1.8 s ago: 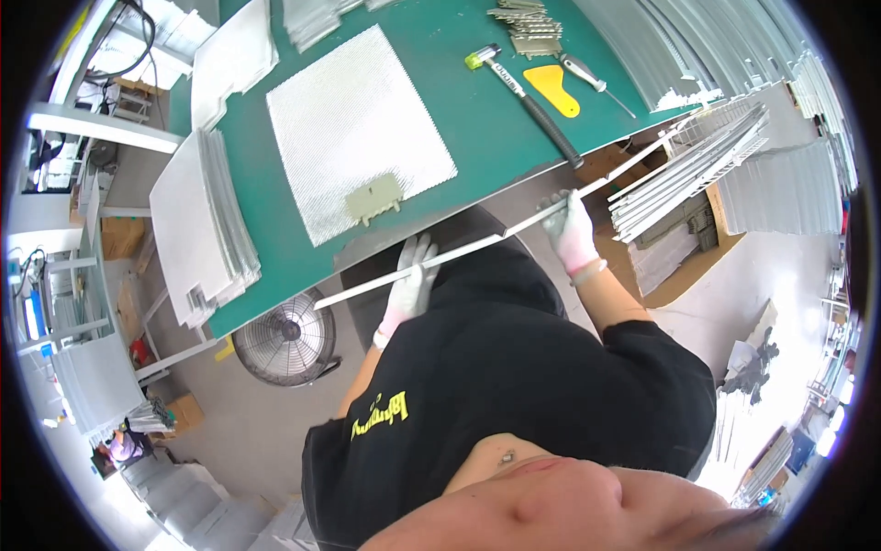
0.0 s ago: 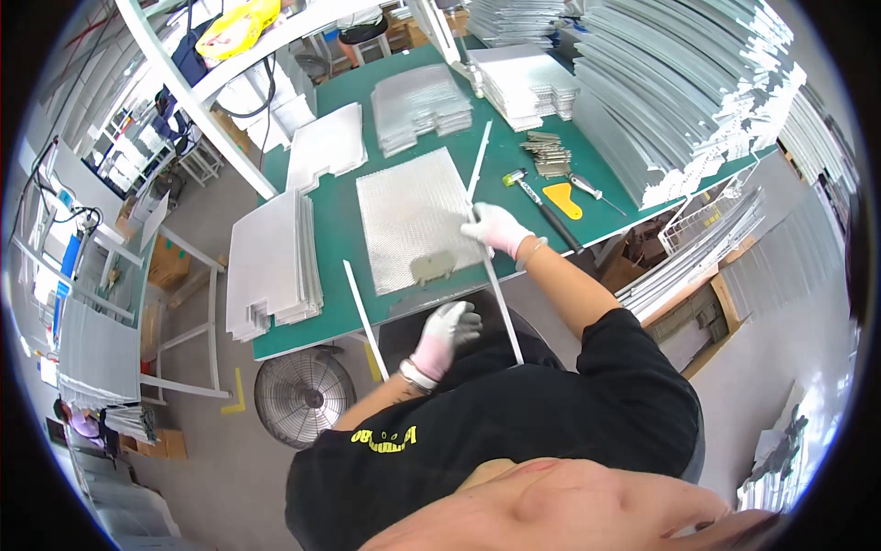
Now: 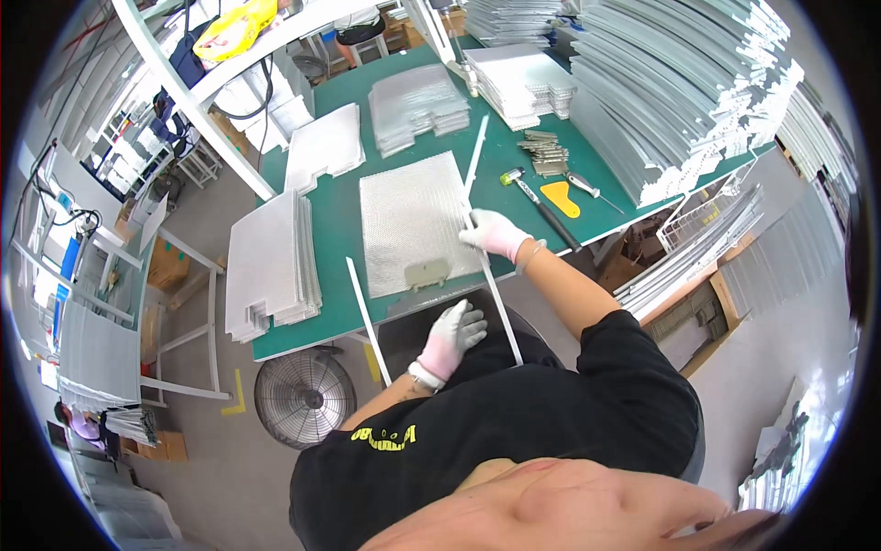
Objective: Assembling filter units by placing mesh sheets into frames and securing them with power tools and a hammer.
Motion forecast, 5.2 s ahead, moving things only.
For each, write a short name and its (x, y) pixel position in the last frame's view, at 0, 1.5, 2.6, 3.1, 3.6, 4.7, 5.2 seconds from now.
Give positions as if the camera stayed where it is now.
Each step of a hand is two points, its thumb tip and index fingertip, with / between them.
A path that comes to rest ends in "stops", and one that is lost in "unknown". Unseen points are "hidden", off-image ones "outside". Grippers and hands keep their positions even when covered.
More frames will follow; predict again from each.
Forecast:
aluminium filter frame strip: (489, 273) (513, 277) (506, 286) (445, 261) (461, 194) (457, 176) (460, 160)
silver mesh sheet with latch: (418, 223) (409, 210) (355, 170) (270, 136) (322, 57) (327, 73) (352, 122)
left hand: (461, 299)/(472, 300) (463, 231)/(474, 225) (321, 301)/(294, 272) (249, 303)/(231, 286) (279, 213)/(263, 198) (321, 206)/(311, 194) (335, 229)/(328, 216)
right hand: (460, 237)/(469, 229) (469, 217)/(467, 211) (474, 212)/(463, 201) (410, 183)/(396, 139) (448, 118)/(449, 91) (437, 139)/(449, 145) (443, 175)/(441, 163)

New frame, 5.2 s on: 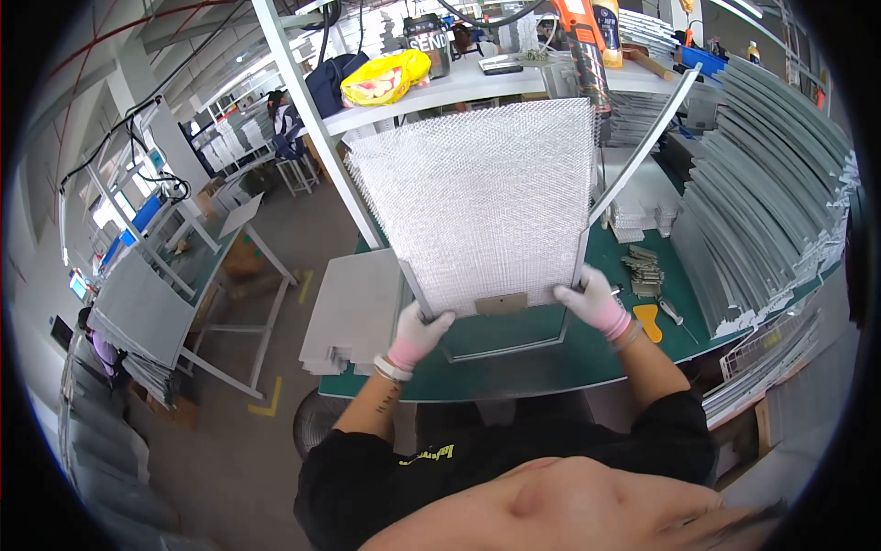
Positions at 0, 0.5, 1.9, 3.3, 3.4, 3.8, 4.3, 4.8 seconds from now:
aluminium filter frame strip: (577, 273) (583, 273) (575, 294) (582, 332) (569, 300) (556, 273) (579, 341) (583, 345)
silver mesh sheet with latch: (485, 207) (487, 206) (520, 325) (508, 385) (502, 338) (498, 292) (526, 403) (531, 411)
left hand: (445, 305)/(440, 289) (425, 264)/(418, 250) (449, 358)/(456, 347) (491, 350)/(498, 343) (433, 338)/(459, 333) (425, 307)/(421, 297) (475, 419)/(495, 384) (469, 396)/(484, 365)
right hand: (559, 284)/(558, 270) (567, 237)/(579, 247) (622, 272)/(609, 281) (619, 357)/(603, 348) (597, 307)/(588, 302) (585, 251)/(582, 246) (619, 387)/(620, 380) (619, 397)/(619, 385)

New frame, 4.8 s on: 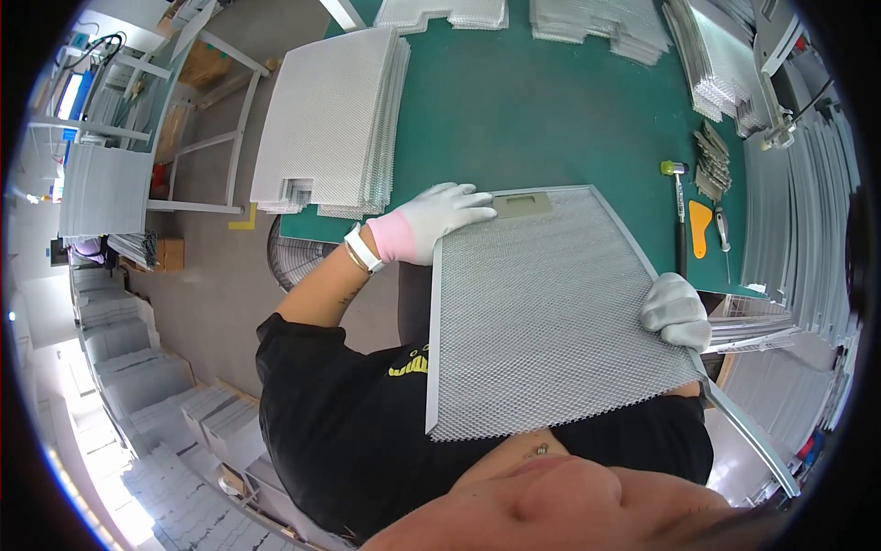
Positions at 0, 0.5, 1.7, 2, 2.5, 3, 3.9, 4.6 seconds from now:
aluminium filter frame strip: (636, 251) (634, 244) (656, 201) (660, 201) (646, 192) (645, 194) (639, 195) (630, 203)
silver mesh sheet with latch: (546, 314) (541, 310) (524, 160) (515, 165) (497, 144) (491, 142) (468, 162) (450, 177)
left hand: (468, 252)/(493, 212) (444, 223)/(458, 188) (408, 109)/(403, 98) (410, 89)/(351, 54) (398, 62)/(360, 45) (375, 61)/(346, 36) (371, 91)/(335, 69) (366, 105)/(326, 83)
right hand: (655, 361)/(660, 336) (669, 343)/(669, 321) (676, 126)/(647, 76) (612, 127)/(545, 52) (584, 84)/(499, 43) (563, 89)/(490, 29) (478, 92)/(398, 50) (442, 128)/(363, 88)

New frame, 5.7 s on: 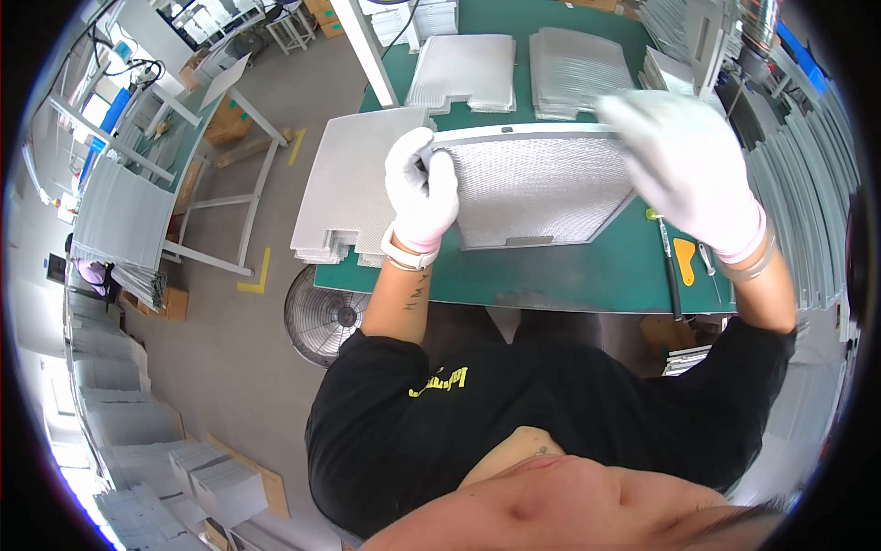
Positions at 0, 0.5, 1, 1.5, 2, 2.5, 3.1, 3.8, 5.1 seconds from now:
aluminium filter frame strip: (624, 204) (628, 175) (604, 270) (613, 288) (615, 278) (615, 276) (616, 273) (618, 262) (560, 160)
silver mesh sheet with latch: (530, 189) (586, 133) (542, 266) (551, 283) (547, 287) (547, 285) (549, 285) (551, 281) (536, 171)
yellow plastic scraper: (684, 258) (684, 258) (685, 255) (696, 251) (563, 209) (560, 215) (555, 211) (546, 206) (718, 270)
mallet with yellow-green head and black grip: (669, 259) (669, 259) (669, 259) (669, 259) (669, 259) (669, 259) (669, 259) (669, 259) (758, 250)
left hand: (441, 155)/(419, 129) (588, 53)/(597, 17) (499, 162)/(493, 154) (498, 189)/(496, 184) (498, 192)/(501, 183) (497, 195)/(502, 186) (497, 194)/(501, 187) (488, 197)/(495, 190) (644, 241)/(677, 199)
right hand: (649, 154)/(622, 108) (661, 268)/(670, 245) (687, 263)/(694, 245) (687, 271)/(692, 252) (557, 227)/(568, 220) (553, 236)/(562, 224) (551, 230)/(559, 222) (546, 223)/(551, 216) (741, 319)/(757, 268)

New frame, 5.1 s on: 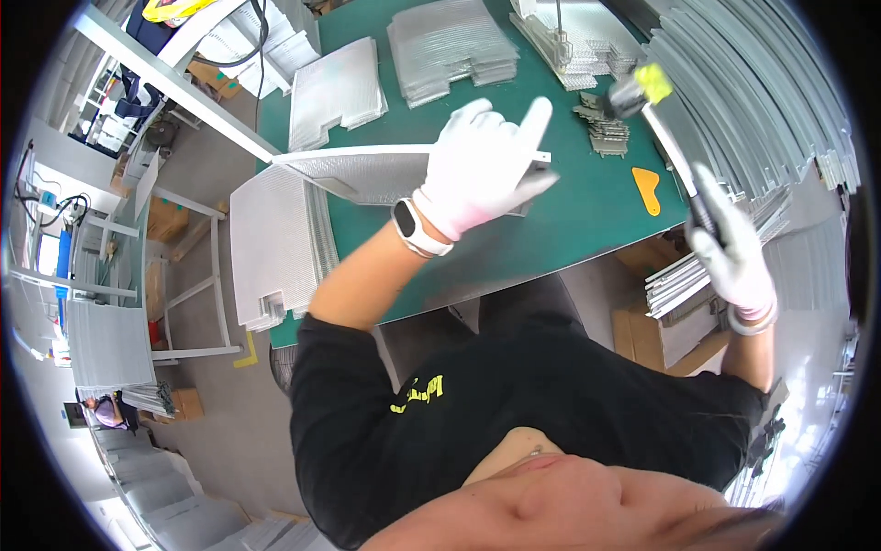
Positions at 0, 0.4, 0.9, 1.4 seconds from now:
aluminium filter frame strip: (413, 154) (416, 132) (412, 135) (417, 125)
silver mesh sheet with latch: (392, 176) (407, 169) (406, 172) (414, 165)
mallet with yellow-green head and black grip: (674, 154) (627, 157) (588, 189) (601, 202)
left hand: (543, 194)/(560, 133) (547, 141)/(524, 82) (550, 142)/(535, 117) (552, 135)/(535, 146)
right hand: (692, 235)/(692, 170) (677, 219)/(661, 160) (625, 229)/(611, 188) unknown

